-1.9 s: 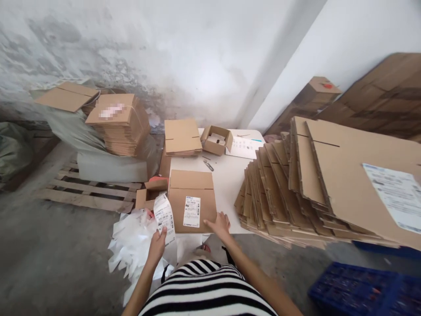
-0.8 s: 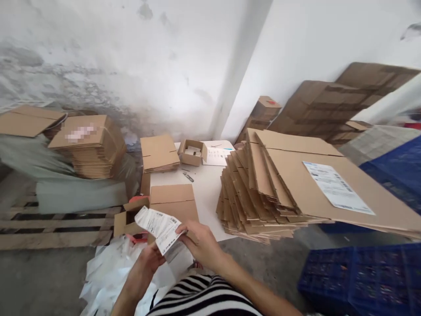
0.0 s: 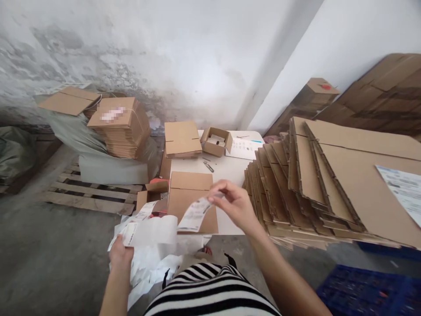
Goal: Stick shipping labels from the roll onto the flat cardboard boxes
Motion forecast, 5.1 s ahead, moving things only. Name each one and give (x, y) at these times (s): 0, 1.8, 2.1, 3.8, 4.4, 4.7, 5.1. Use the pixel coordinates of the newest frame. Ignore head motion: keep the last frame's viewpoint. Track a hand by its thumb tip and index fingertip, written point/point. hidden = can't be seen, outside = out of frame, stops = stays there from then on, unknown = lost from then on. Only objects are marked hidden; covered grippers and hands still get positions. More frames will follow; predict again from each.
strip of shipping labels: hidden (186, 217) (173, 224) (184, 218) (151, 232) (160, 222) (166, 220)
white shipping label: (195, 214) (405, 196) (405, 196) hidden hidden hidden hidden
white shipping label: hidden hidden hidden hidden (210, 208) (192, 214) (194, 213)
right hand: (201, 202)/(201, 200) (226, 242)/(226, 209) (195, 239)/(189, 243) unknown

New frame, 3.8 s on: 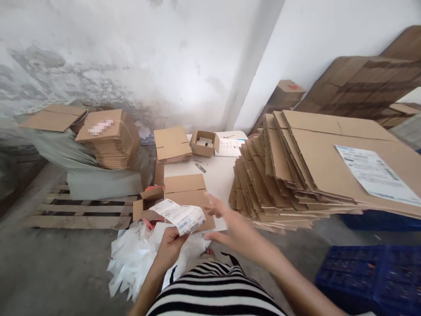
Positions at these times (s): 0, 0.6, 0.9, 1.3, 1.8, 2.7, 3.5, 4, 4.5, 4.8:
strip of shipping labels: (179, 216) (150, 238) (158, 226) (163, 225) (162, 218) (165, 216) (165, 229) (165, 227) (170, 213) (180, 213)
flat cardboard box: (187, 195) (187, 195) (187, 195) (190, 202) (384, 103) (351, 143) (351, 143) (351, 143) hidden hidden
flat cardboard box: hidden hidden hidden hidden (190, 200) (190, 200) (190, 200) (193, 186) (357, 148) (357, 148)
white shipping label: hidden (204, 205) (189, 215) (191, 214) (397, 156) (371, 157) (371, 157) (371, 157) hidden hidden
left hand: (188, 232)/(190, 225) (142, 233)/(145, 225) (161, 229)/(164, 228) (167, 232)/(168, 233) (161, 217)/(158, 212) (163, 216)/(167, 210) (169, 235)/(172, 235) (167, 228)/(169, 227) (173, 217)/(170, 209) (188, 231)/(187, 223)

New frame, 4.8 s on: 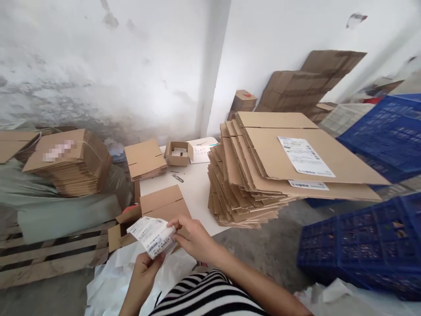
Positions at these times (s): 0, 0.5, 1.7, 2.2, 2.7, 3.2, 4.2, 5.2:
strip of shipping labels: (153, 235) (134, 255) (150, 249) (141, 251) (154, 234) (147, 245) (149, 255) (157, 245)
flat cardboard box: (165, 208) (165, 208) (171, 219) (192, 203) (254, 153) (254, 153) (254, 153) hidden
flat cardboard box: hidden hidden hidden hidden (164, 217) (164, 217) (170, 216) (292, 152)
white shipping label: hidden (164, 232) (180, 226) (207, 207) (277, 157) (277, 157) (277, 157) hidden
left hand: (164, 253)/(164, 244) (127, 258)/(128, 250) (158, 251)/(159, 248) (145, 249)/(145, 243) (164, 252)/(168, 248) (147, 241)/(153, 233) (151, 258)/(154, 252) (157, 245)/(164, 240)
right hand: (173, 237)/(165, 224) (178, 215)/(178, 218) (193, 221)/(200, 209) unknown

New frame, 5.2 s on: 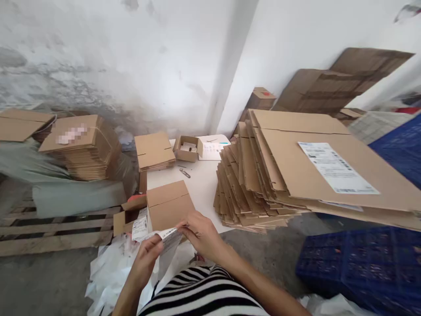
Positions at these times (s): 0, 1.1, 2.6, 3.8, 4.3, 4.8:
strip of shipping labels: (164, 239) (141, 244) (148, 232) (152, 240) (148, 242) (158, 224)
flat cardboard box: hidden hidden (171, 210) (171, 210) (213, 190) (296, 152)
left hand: (164, 239)/(171, 234) (141, 241)/(143, 239) (150, 248)/(146, 236) (155, 242)/(156, 240) (146, 234)/(147, 230) (164, 240)/(165, 230)
right hand: (177, 227)/(172, 227) (172, 227)/(172, 210) (180, 238)/(179, 200) (182, 231)/(183, 207) unknown

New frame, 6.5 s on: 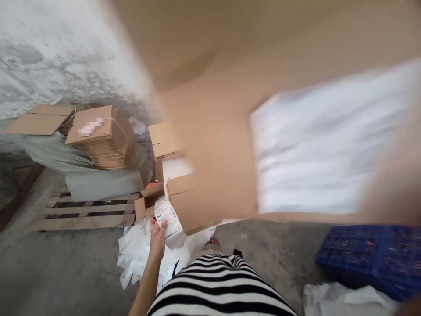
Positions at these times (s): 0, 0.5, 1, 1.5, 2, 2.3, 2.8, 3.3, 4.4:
strip of shipping labels: (168, 219) (178, 213) (172, 226) (138, 231) (158, 221) (160, 218) (165, 212) (170, 206) (166, 221)
flat cardboard box: (229, 185) (346, 130) (346, 130) (346, 130) (346, 130) (346, 130) (346, 130) hidden hidden
flat cardboard box: hidden (189, 196) (189, 196) (189, 196) (189, 196) (189, 196) (178, 158) (379, 117) (379, 117)
white shipping label: hidden hidden hidden (197, 186) (195, 213) (194, 212) (210, 209) outside hidden
left hand: (166, 220)/(166, 216) (191, 242)/(193, 232) (168, 216)/(179, 211) (137, 230)/(139, 224) (167, 230)/(170, 230) unknown

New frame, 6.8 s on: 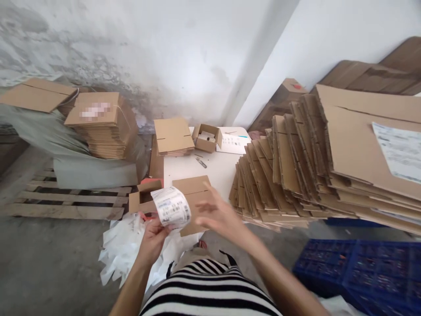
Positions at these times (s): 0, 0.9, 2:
strip of shipping labels: (172, 207) (170, 211) (156, 202)
left hand: (171, 226)/(172, 214) (167, 198)/(178, 198) (160, 210)/(156, 206)
right hand: (189, 216)/(190, 194) (177, 211)/(175, 210) (209, 223)/(224, 208)

